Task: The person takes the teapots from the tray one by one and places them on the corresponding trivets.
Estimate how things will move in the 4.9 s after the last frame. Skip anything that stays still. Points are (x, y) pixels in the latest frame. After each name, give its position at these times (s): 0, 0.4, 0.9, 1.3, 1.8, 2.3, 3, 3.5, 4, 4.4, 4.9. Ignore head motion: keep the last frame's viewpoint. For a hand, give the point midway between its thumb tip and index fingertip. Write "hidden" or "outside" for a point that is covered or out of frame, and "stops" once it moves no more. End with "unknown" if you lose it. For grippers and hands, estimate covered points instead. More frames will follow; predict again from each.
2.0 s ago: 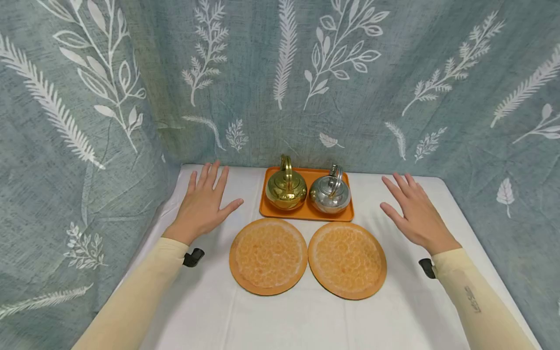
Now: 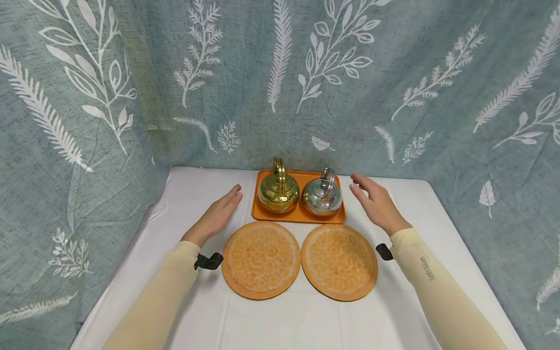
left hand: (231, 188) (234, 189) (237, 192) (236, 194) (238, 195) (237, 197) stops
right hand: (338, 179) (335, 177) (330, 177) (327, 177) (325, 175) (322, 175) (317, 177) stops

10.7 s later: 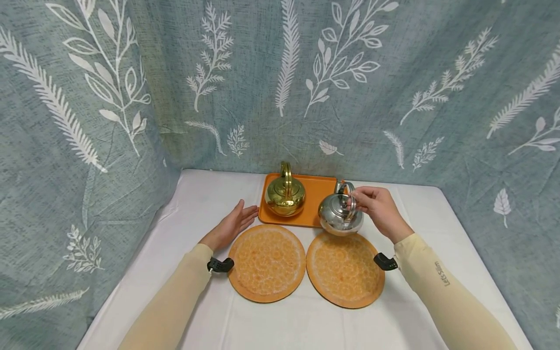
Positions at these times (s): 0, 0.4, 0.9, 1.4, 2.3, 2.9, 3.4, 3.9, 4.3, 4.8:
silver teapot: (340, 212) (341, 214) (344, 216) (344, 222) (347, 228) (347, 234) (350, 239) (351, 242) (351, 244) (351, 247)
right hand: (336, 194) (338, 196) (341, 199) (341, 204) (345, 209) (345, 216) (347, 220) (349, 224) stops

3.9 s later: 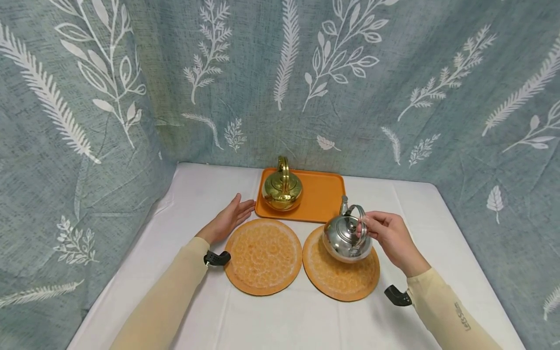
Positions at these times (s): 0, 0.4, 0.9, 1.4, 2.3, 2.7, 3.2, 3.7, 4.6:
silver teapot: (347, 236) (347, 239) (348, 241) (349, 244) (348, 250) stops
right hand: (346, 219) (345, 221) (346, 223) (347, 226) (345, 232) (343, 235) (347, 230) (358, 208) (347, 185)

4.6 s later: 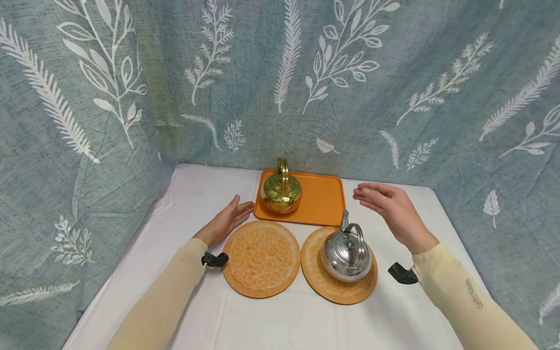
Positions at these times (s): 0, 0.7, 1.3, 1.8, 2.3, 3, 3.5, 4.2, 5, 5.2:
right hand: (346, 187) (335, 177) (329, 171) (325, 169) (320, 167) (316, 165) (311, 164) (305, 164) (299, 164) (298, 164)

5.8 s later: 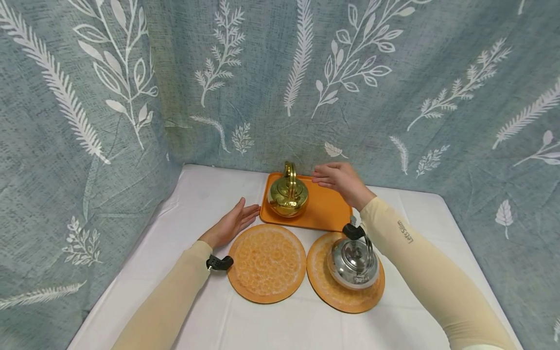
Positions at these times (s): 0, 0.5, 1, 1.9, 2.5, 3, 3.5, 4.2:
right hand: (303, 168) (300, 167) (298, 167) (289, 167) (284, 168) stops

